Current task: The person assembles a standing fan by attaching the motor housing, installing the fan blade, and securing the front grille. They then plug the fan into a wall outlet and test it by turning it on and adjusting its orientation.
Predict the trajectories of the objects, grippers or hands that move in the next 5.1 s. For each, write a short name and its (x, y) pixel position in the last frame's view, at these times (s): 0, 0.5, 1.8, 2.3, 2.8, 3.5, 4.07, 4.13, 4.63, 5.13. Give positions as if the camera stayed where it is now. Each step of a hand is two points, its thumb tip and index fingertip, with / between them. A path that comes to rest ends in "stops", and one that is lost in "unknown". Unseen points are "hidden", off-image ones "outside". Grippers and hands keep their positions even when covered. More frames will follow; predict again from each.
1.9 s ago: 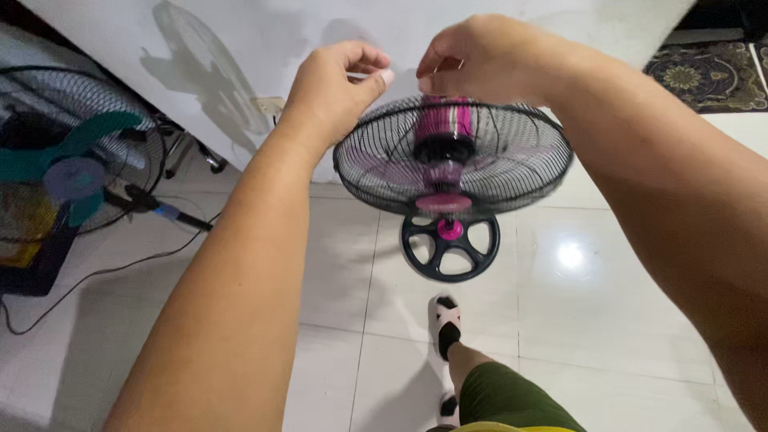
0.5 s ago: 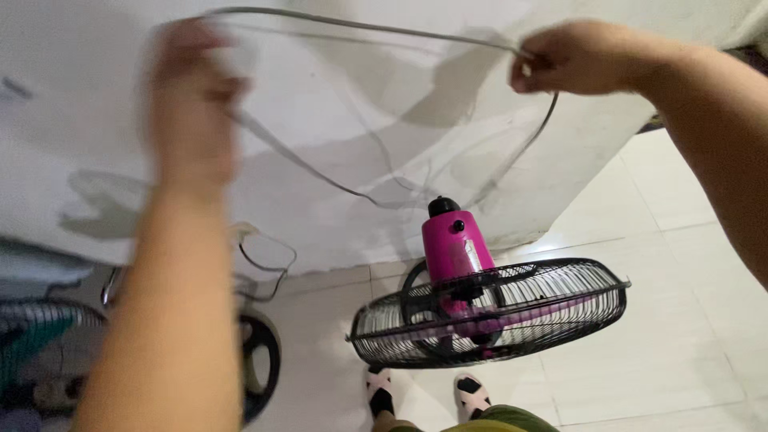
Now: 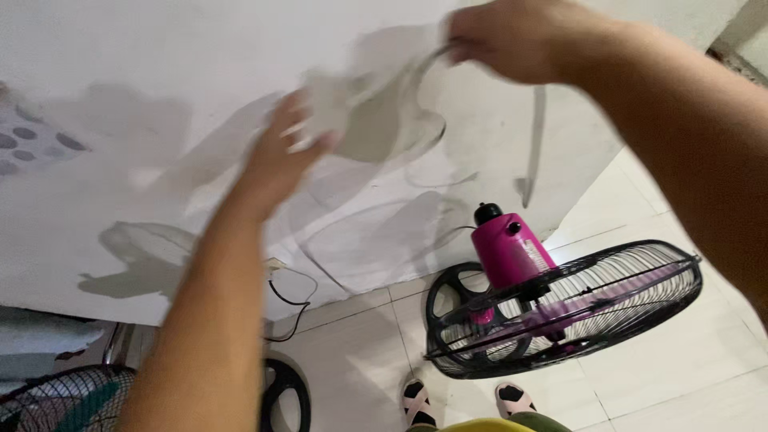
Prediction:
gray power cord with plug: (422, 70) (328, 91) (280, 320) (296, 317) (335, 330) (336, 335) (338, 334) (340, 336) (342, 329) (346, 260)
left hand: (331, 139)/(296, 97) (128, 127)/(146, 137) (169, 261)/(185, 257) (207, 290)/(213, 284) (255, 289)/(263, 296) (263, 278)/(260, 279) (264, 276)/(263, 276) (265, 277)/(264, 277) (287, 273)/(279, 272) (244, 306)/(246, 298)
right hand: (455, 58)/(461, 48) (473, 88)/(486, 86) (231, 312)/(245, 298) (284, 332)/(295, 333) (350, 313)/(365, 311) (334, 312)/(350, 311) (332, 311)/(349, 311) (333, 311)/(350, 310) (336, 303)/(346, 296) (431, 253)/(430, 243)

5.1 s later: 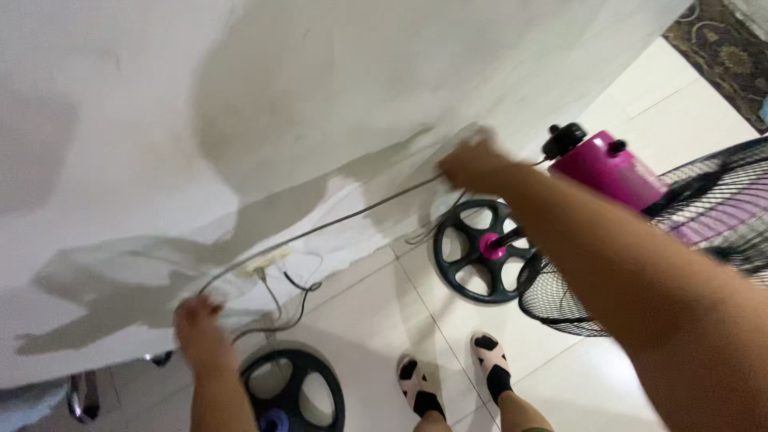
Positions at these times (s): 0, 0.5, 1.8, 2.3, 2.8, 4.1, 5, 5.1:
gray power cord with plug: (330, 224) (466, 194) (368, 298) stops
pink and black standing fan: (654, 216) (654, 216) (597, 240) (587, 232) stops
left hand: (223, 306)/(223, 297) (423, 210)/(419, 197) (515, 133)/(500, 144) (536, 105)/(511, 116) (482, 187)/(473, 187) outside/(617, 388) outside outside
right hand: (451, 189)/(445, 178) (572, 64)/(559, 68) (715, 97)/(701, 86) outside outside outside outside outside

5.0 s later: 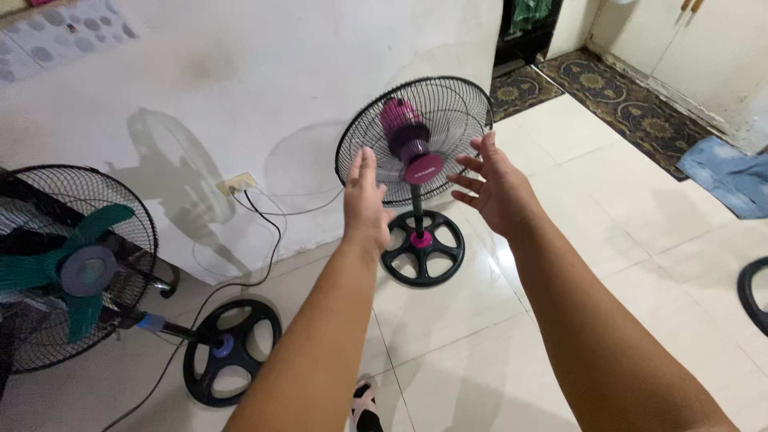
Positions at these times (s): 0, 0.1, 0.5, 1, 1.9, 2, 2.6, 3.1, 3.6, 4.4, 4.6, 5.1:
pink and black standing fan: (415, 156) (415, 156) (415, 156) (415, 156) (415, 156) (415, 156) (415, 156) (415, 156) (415, 156) (427, 181) (429, 179) (430, 164)
left hand: (364, 150)/(361, 152) (364, 150)/(362, 153) (355, 164)/(353, 162) (366, 167)/(361, 169) (356, 180)/(358, 191) (357, 181)/(357, 192) (353, 190)/(343, 188) (343, 144)/(341, 141) (370, 67)/(371, 64) (380, 31)/(379, 31) (375, 34)/(373, 33) (356, 48)/(353, 47)
right hand: (493, 135)/(472, 144) (492, 135)/(469, 144) (497, 139)/(472, 139) (480, 147)/(463, 145) (476, 156)/(461, 157) (478, 159)/(461, 163) (477, 163)/(457, 168) (487, 135)/(475, 142) (493, 82)/(487, 86) (461, 113)/(459, 116) (458, 115)/(458, 119) (451, 111)/(455, 117)

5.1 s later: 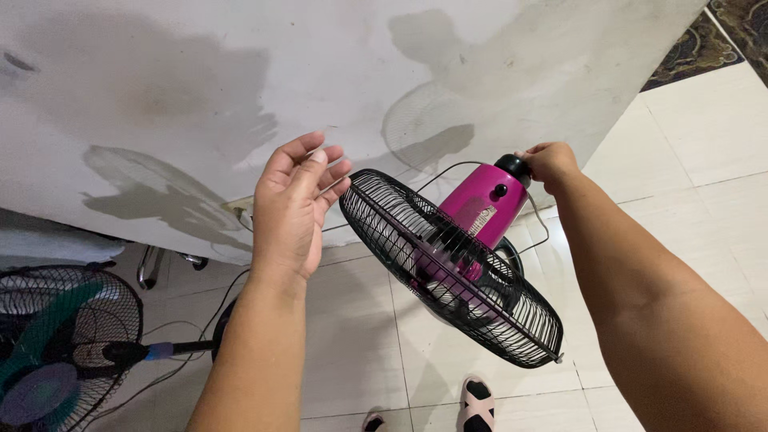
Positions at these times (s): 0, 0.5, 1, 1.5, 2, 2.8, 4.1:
left hand: (318, 154)/(321, 138) (279, 187)/(277, 171) (294, 257)/(293, 244) (322, 310)/(327, 291) (307, 316)/(320, 295) (310, 310)/(322, 290) (310, 321)/(322, 302)
right hand: (516, 152)/(521, 159) (569, 111)/(570, 117) (699, 261)/(692, 262) (547, 391)/(546, 382) (554, 421)/(560, 389) outside/(596, 427) outside/(554, 407)

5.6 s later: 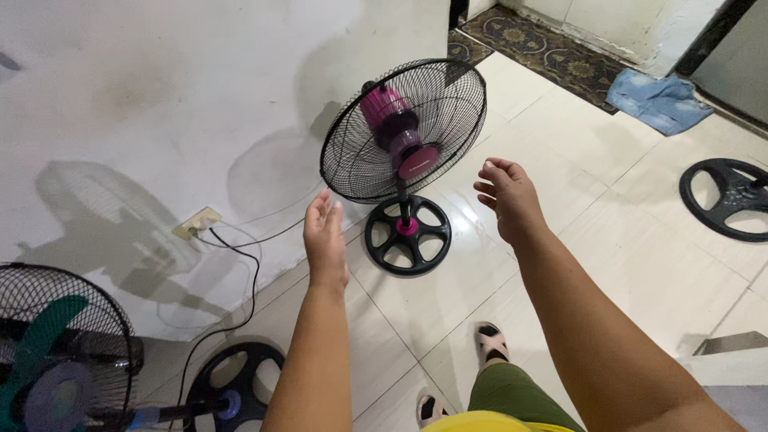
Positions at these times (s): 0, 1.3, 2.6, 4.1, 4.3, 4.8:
left hand: (336, 206)/(328, 192) (346, 56)/(333, 49) (324, 67)/(308, 62) (303, 205)/(298, 199) (308, 204)/(305, 197) (311, 206)/(307, 201)
right hand: (489, 164)/(487, 161) (431, 52)/(427, 55) (407, 70)/(416, 74) (454, 162)/(454, 168) stops

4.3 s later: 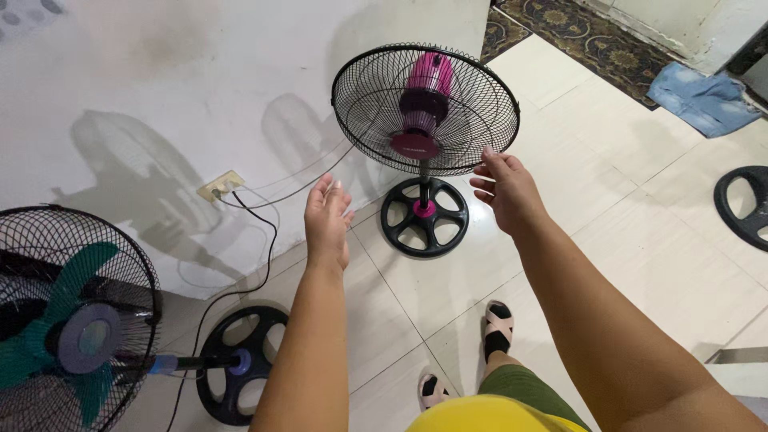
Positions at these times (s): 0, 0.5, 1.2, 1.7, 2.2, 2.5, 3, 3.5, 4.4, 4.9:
left hand: (335, 184)/(331, 176) (337, 186)/(333, 181) (364, 176)/(360, 171) (373, 173)/(370, 168) (379, 175)/(375, 171) (385, 172)/(380, 167) (391, 165)/(387, 160) (398, 135)/(396, 130) (392, 6)/(385, 17) (397, 20)/(389, 35)
right hand: (488, 149)/(485, 160) (490, 145)/(485, 155) (488, 142)/(482, 154) (487, 142)/(481, 152) (486, 141)/(480, 151) (491, 139)/(483, 149) (501, 137)/(493, 149) (498, 113)/(484, 125) outside/(417, 3) (398, 58)/(393, 62)

